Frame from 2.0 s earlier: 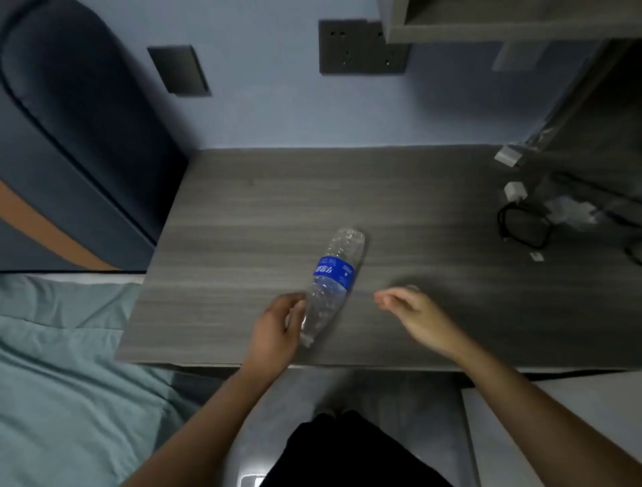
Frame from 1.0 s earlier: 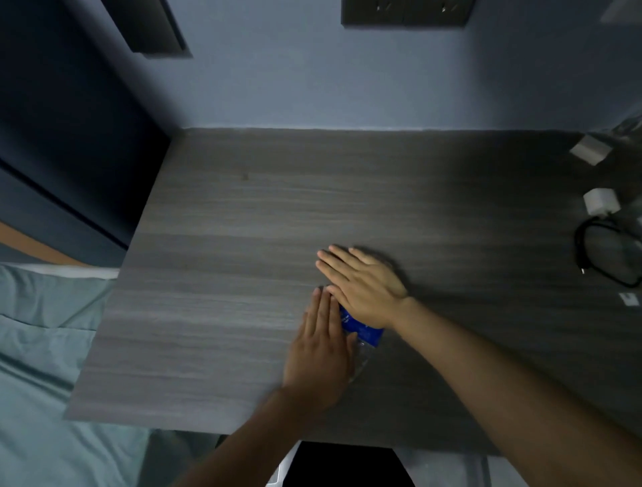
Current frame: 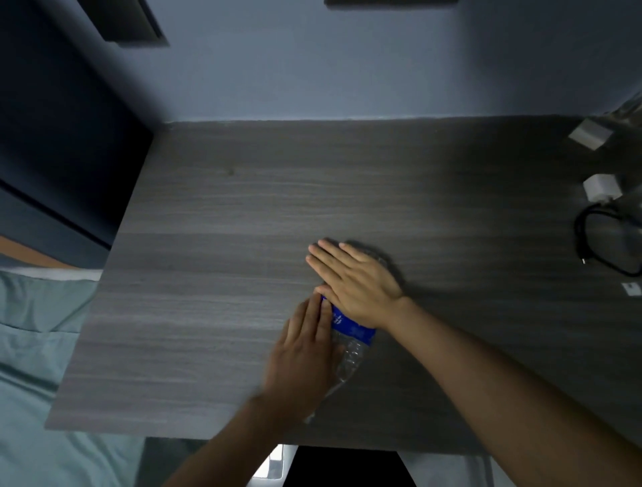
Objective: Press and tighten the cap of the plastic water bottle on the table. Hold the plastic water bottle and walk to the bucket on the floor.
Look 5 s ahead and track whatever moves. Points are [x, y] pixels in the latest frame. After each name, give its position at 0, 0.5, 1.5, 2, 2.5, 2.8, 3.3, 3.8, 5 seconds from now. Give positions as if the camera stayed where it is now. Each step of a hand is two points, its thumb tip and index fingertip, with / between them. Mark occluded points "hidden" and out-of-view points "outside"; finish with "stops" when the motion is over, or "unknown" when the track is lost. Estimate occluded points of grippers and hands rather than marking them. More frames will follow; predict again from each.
clear plastic water bottle with blue label: [350, 329] [347, 337] [308, 300] [306, 300] [288, 320] [287, 325] [285, 332] [281, 340] outside
small white bottle cap: hidden hidden [414, 367] [402, 392] [396, 400] [396, 395] [391, 420] [379, 437] outside
left hand: [343, 340]/[328, 293] [346, 349]/[326, 322] [329, 310]/[331, 308] [335, 315]/[331, 306] [323, 322]/[318, 317] [321, 327]/[317, 321] [318, 336]/[316, 331] [314, 346]/[312, 341] outside
right hand: [315, 285]/[311, 251] [323, 275]/[312, 246] [405, 386]/[399, 346] [374, 405]/[403, 370] [396, 384]/[390, 389] [385, 400]/[382, 387] [392, 393]/[384, 416] [375, 418]/[372, 435] outside

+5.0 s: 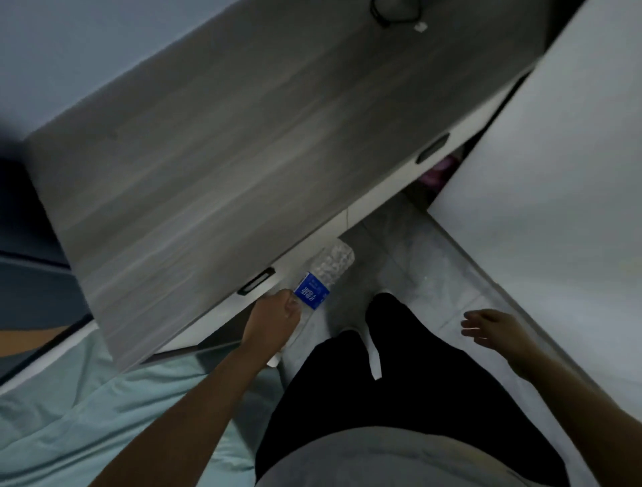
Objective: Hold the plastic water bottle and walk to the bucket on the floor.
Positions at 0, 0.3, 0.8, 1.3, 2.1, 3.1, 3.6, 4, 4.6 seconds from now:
clear plastic water bottle with blue label: [310, 294] [314, 311] [360, 329] [414, 305] [542, 432] outside outside outside outside
small white bottle cap: [273, 362] [271, 370] [306, 368] [375, 374] [491, 384] outside hidden hidden hidden
left hand: [294, 300]/[288, 309] [300, 317]/[295, 317] [353, 329]/[346, 327] [410, 302]/[405, 295] [541, 418]/[529, 410] outside outside outside outside
right hand: [473, 316]/[463, 318] [503, 380]/[490, 379] outside/[531, 486] outside outside outside outside outside unknown

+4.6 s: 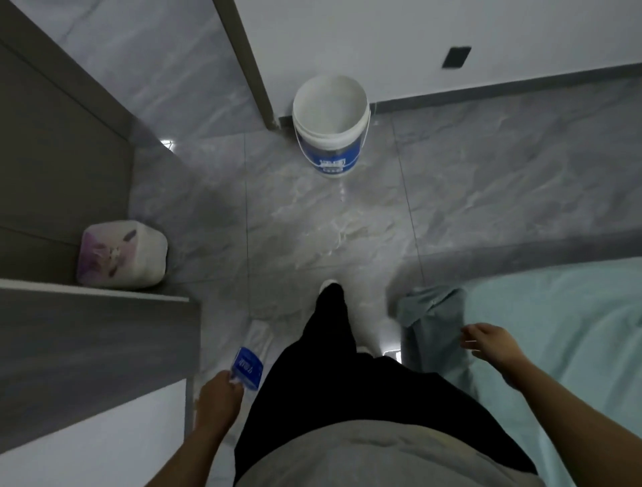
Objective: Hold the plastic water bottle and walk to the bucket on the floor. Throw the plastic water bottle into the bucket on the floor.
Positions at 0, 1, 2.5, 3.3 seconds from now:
clear plastic water bottle with blue label: [247, 370] [274, 138] [330, 135] [330, 139]
left hand: [233, 385]/[235, 393] [265, 142]/[265, 146] [325, 137]/[326, 138] [324, 142]/[321, 146]
right hand: [468, 329]/[459, 336] [431, 96]/[425, 109] [365, 93]/[362, 98] [366, 95]/[363, 95]

